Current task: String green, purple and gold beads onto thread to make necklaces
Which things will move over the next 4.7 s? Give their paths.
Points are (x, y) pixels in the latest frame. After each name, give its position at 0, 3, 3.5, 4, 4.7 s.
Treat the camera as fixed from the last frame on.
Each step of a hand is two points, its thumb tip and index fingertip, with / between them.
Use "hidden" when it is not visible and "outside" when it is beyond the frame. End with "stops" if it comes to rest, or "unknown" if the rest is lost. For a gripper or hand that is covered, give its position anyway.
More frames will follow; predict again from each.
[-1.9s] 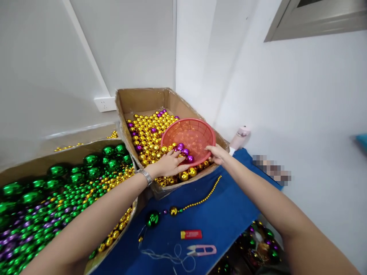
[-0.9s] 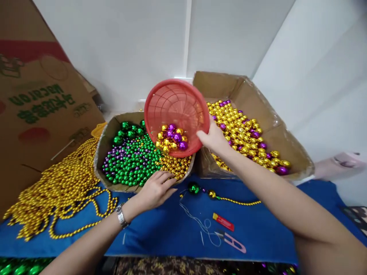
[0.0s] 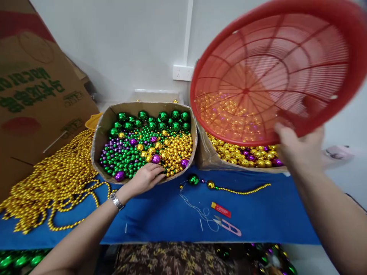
red plastic basket: (272, 73) (227, 88) stops
right hand: (273, 122)/(285, 105) (209, 107)/(210, 104) (198, 120)/(198, 118) (197, 113)/(202, 107) (169, 145)/(160, 131)

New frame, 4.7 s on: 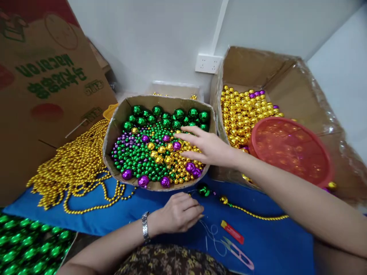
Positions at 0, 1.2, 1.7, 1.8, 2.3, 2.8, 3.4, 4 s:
handful of purple beads: hidden hidden hidden hidden (214, 116) (212, 121) (172, 151) (164, 158)
left hand: (199, 215)/(203, 209) (188, 183)/(193, 181) unknown
right hand: (182, 153)/(174, 135) (237, 102)/(231, 99) (220, 118)/(218, 116) (217, 123)/(212, 120) (216, 125)/(212, 120) (210, 133)/(206, 121) (180, 171)/(171, 161) (229, 245)/(228, 245)

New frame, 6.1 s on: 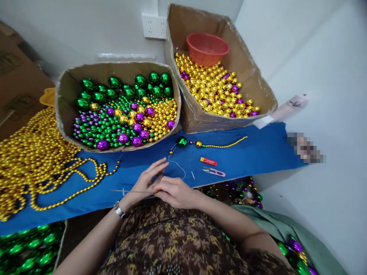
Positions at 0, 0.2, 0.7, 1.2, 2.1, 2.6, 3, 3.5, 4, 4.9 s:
long beading needle: (132, 191) (126, 191) (205, 141) (257, 128) (163, 156) (163, 154) (167, 159) (167, 160) (162, 154) (162, 147)
large purple bead: hidden hidden hidden hidden (140, 135) (143, 143) (152, 149) (152, 151) (169, 161) (171, 156)
left hand: (163, 178)/(169, 165) (173, 179)/(177, 173) (178, 150)/(180, 150) (159, 156)/(166, 148) (132, 129)/(142, 128) (146, 144)/(143, 132) (153, 151)/(154, 141) (157, 156)/(150, 140) (156, 154)/(154, 142) (146, 132)/(148, 127)
right hand: (155, 195)/(152, 194) (153, 197)/(150, 198) (205, 156)/(201, 155) (242, 134)/(243, 133) (178, 167)/(174, 169) (180, 165)/(176, 165) (177, 167)/(174, 167) (177, 167)/(173, 167) (177, 165)/(174, 165) (179, 163)/(176, 163)

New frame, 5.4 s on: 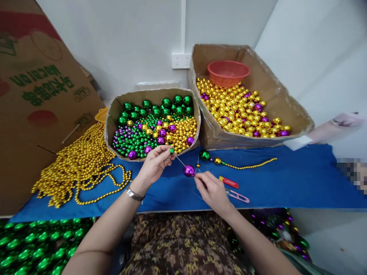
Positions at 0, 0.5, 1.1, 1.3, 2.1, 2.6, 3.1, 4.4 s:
long beading needle: (181, 162) (181, 162) (186, 156) (187, 157) (181, 161) (182, 165) (188, 167) (179, 167)
large purple bead: (189, 171) (189, 172) (194, 167) (195, 167) (188, 170) (190, 175) (193, 175) (186, 176)
small green bead: (172, 150) (173, 152) (189, 160) (190, 160) (183, 163) (185, 169) (190, 169) (181, 170)
large gold bead: hidden hidden hidden hidden (176, 153) (176, 158) (184, 162) (174, 163)
left hand: (170, 151)/(171, 148) (173, 151)/(173, 150) (173, 139)/(174, 138) (175, 136)/(176, 133) (174, 153)/(172, 148) (176, 159)/(172, 152) (164, 152)/(164, 146) (163, 150)/(165, 147)
right hand: (196, 179)/(193, 179) (198, 180)/(194, 179) (201, 175)/(198, 175) (202, 175)/(199, 176) (196, 178)/(193, 179) (198, 181)/(195, 174) (199, 181)/(200, 171) (194, 182)/(192, 173)

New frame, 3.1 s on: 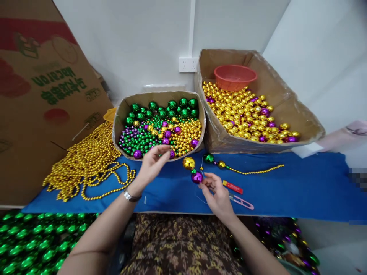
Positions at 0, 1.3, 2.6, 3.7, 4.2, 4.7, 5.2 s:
partly strung bead necklace: (221, 165) (221, 165) (221, 165) (221, 166) (222, 171) (222, 175) (224, 177)
long beading needle: (192, 169) (183, 169) (178, 173) (205, 151) (320, 147) (310, 155) (300, 163)
large purple bead: (197, 177) (192, 179) (188, 187) (189, 181) (191, 182) (193, 184) (195, 185)
small green bead: (194, 171) (185, 171) (185, 182) hidden hidden hidden hidden
large gold bead: (189, 163) (178, 164) (182, 179) hidden hidden hidden hidden
small purple bead: hidden (170, 152) (179, 176) hidden hidden hidden hidden
left hand: (169, 153)/(169, 147) (168, 151)/(171, 147) (179, 171)/(179, 171) (196, 192)/(197, 193) (190, 177)/(193, 176) (195, 188)/(200, 187) (186, 195)/(190, 194)
right hand: (203, 184)/(204, 174) (198, 184)/(196, 176) (197, 188)/(191, 177) (206, 178)/(199, 176) (269, 179)/(260, 175) unknown

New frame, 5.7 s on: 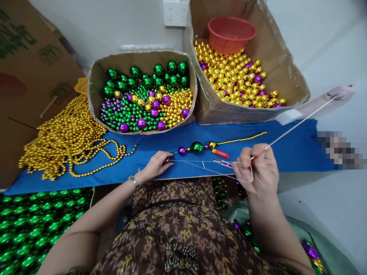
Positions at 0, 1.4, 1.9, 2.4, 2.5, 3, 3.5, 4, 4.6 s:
partly strung bead necklace: (212, 145) (212, 145) (213, 145) (212, 145) (213, 145) (211, 141) (212, 142) (213, 137) (212, 140)
long beading needle: (298, 125) hidden hidden (188, 140) (180, 143) (176, 139) (183, 133) (179, 137) (175, 150)
large gold bead: hidden hidden (179, 155) (183, 161) (183, 161) (183, 161) (188, 160) (182, 159) (177, 159)
small purple bead: hidden (180, 163) (184, 157) (184, 174) (184, 174) (183, 171) (182, 170) (182, 169) (179, 170)
left hand: (172, 163)/(173, 156) (176, 163)/(180, 160) (183, 160)/(183, 152) (182, 160)/(181, 151) (182, 160)/(180, 150) (181, 154)/(179, 148) (195, 164)/(191, 154) (183, 153)/(182, 152) (179, 150)/(182, 153)
right hand: (258, 153)/(252, 155) (363, 209)/(359, 220) outside/(358, 198) (196, 153)/(194, 156) (190, 154)/(188, 153) (184, 148)/(183, 152) (187, 142)/(184, 145) (185, 149)/(180, 147) (184, 151)/(187, 156)

